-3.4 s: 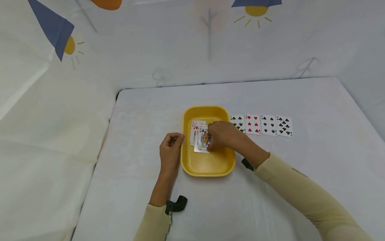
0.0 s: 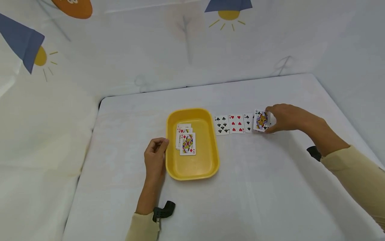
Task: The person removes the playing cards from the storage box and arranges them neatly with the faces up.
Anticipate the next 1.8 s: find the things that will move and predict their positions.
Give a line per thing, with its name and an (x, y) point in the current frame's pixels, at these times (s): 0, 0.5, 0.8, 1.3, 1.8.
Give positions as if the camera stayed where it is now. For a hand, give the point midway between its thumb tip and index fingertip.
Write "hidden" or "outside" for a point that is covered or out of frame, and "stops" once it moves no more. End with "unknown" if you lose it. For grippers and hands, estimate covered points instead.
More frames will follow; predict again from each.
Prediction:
queen of clubs card: hidden (271, 121) (274, 122) (279, 123) (280, 124)

